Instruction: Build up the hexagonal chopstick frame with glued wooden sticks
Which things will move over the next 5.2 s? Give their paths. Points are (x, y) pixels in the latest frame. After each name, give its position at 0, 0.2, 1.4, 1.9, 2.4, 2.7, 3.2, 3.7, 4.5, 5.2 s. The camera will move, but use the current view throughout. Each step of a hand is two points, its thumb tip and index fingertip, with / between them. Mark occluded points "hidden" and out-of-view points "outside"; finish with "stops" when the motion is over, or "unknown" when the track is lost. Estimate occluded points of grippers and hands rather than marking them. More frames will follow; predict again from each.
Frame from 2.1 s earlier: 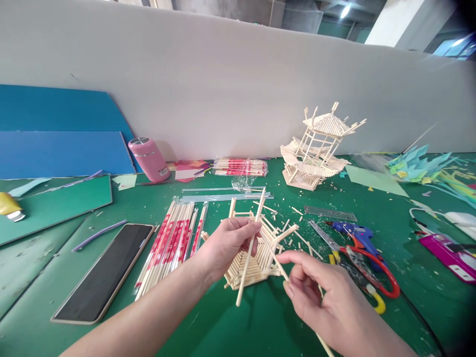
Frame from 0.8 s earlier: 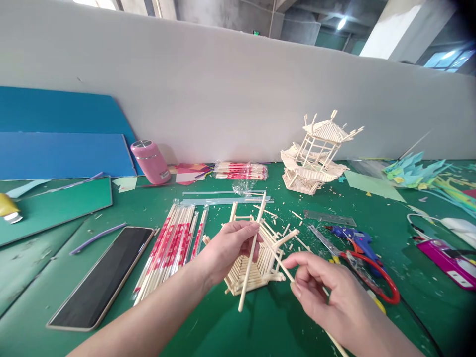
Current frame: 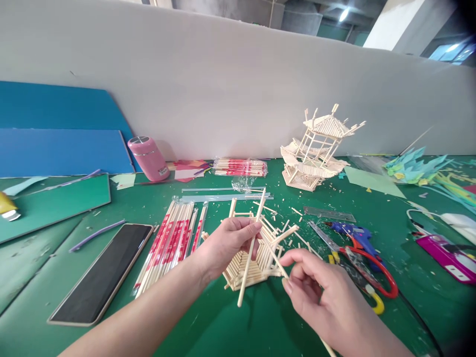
long wooden chopstick: (300, 299) (299, 299) (300, 300) (304, 305) (304, 300) (302, 298) (305, 296) (307, 296) (299, 293) (285, 293)
right hand: (289, 286)/(282, 274) (287, 283)/(282, 274) (289, 283)/(283, 277) (294, 272)/(288, 271) (290, 265)/(280, 262) (274, 289)/(271, 263) (279, 277)/(274, 250) (288, 274)/(281, 251) (280, 278)/(276, 260) (272, 274)/(269, 265)

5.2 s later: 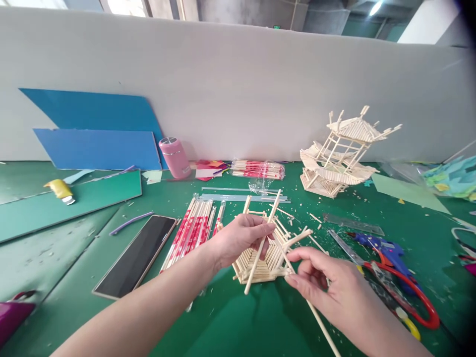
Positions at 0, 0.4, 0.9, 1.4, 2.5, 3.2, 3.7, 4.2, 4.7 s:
long wooden chopstick: (306, 297) (311, 290) (327, 283) (310, 287) (307, 285) (316, 268) (319, 273) (316, 295) (305, 288)
left hand: (278, 223)/(276, 240) (250, 234)/(264, 243) (254, 275)/(261, 259) (256, 275)/(265, 268) (257, 274)/(263, 277) unknown
right hand: (292, 277)/(288, 267) (301, 276)/(294, 265) (300, 273)/(297, 263) (282, 275)/(277, 267) (280, 274)/(276, 269) (316, 266)/(295, 260) (304, 261)/(297, 265) (296, 258)/(299, 274) (291, 271)/(279, 257)

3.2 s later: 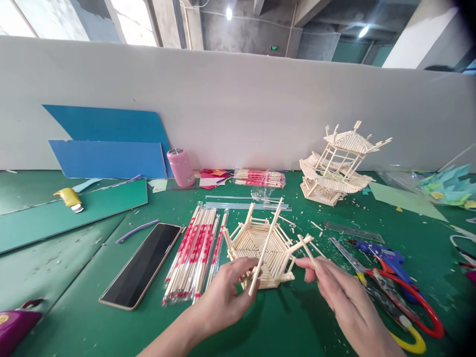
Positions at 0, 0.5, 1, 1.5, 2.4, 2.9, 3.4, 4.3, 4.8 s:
long wooden chopstick: (320, 273) (323, 277) (320, 298) (310, 292) (309, 299) stops
right hand: (320, 270)/(300, 266) (308, 265)/(302, 269) (300, 263)/(304, 278) (296, 276)/(284, 262) (293, 279)/(287, 268) (300, 291)/(289, 264) (300, 292)/(286, 263) stops

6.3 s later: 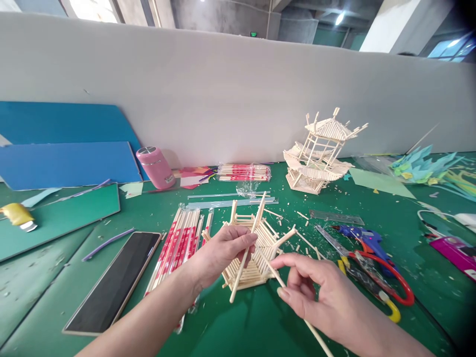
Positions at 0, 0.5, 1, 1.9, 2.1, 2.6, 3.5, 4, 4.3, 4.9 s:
long wooden chopstick: (293, 299) (296, 301) (296, 302) (296, 305) (296, 304) (293, 301) (298, 307) stops
right hand: (282, 292)/(267, 264) (283, 290)/(269, 267) (283, 290)/(271, 269) (282, 286)/(294, 309) (283, 286)/(296, 311) (282, 286)/(297, 311) (285, 289)/(294, 310) (285, 290)/(296, 314) stops

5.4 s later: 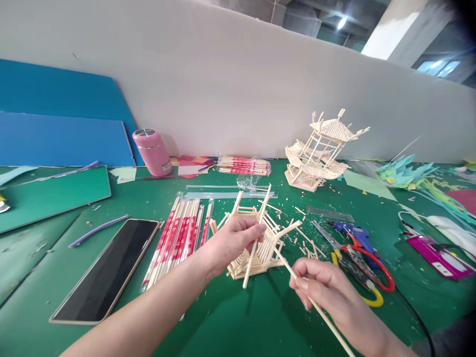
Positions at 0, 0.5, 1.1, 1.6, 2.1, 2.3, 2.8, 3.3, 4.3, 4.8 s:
long wooden chopstick: (309, 295) (308, 295) (309, 296) (306, 294) (311, 299) (313, 302) (318, 307) (307, 301) (298, 302) (293, 313)
right hand: (295, 276)/(299, 297) (295, 276)/(298, 295) (297, 274)/(299, 293) (295, 274)/(300, 295) (295, 276)/(299, 294) (296, 277)/(298, 294) (298, 277)/(302, 296) (295, 278)/(304, 301) (288, 283)/(297, 308) (283, 287)/(289, 311)

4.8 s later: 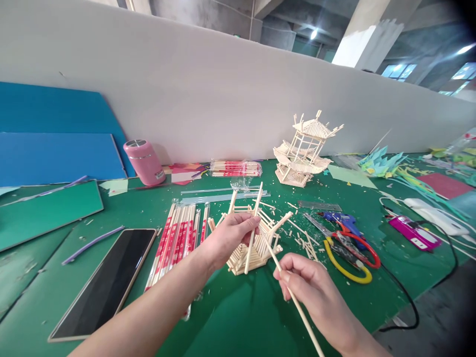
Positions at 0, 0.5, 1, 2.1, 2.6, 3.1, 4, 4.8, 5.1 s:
long wooden chopstick: (290, 290) (285, 293) (266, 295) (262, 289) (320, 271) (309, 258) (302, 255) (303, 203) (301, 203)
left hand: (263, 216)/(261, 234) (262, 215)/(262, 234) (263, 212)/(261, 231) (262, 213)/(260, 230) (260, 211)/(261, 231) (259, 205)/(259, 224) (262, 209)/(259, 226) (257, 199)/(264, 215) (259, 196)/(268, 214)
right hand: (280, 269)/(287, 290) (275, 266)/(273, 284) (263, 261)/(258, 274) (261, 262)/(256, 276) (302, 250)/(310, 264) (302, 253)/(309, 266) (297, 250)/(304, 261) (296, 202)/(288, 208) (296, 202)/(291, 209)

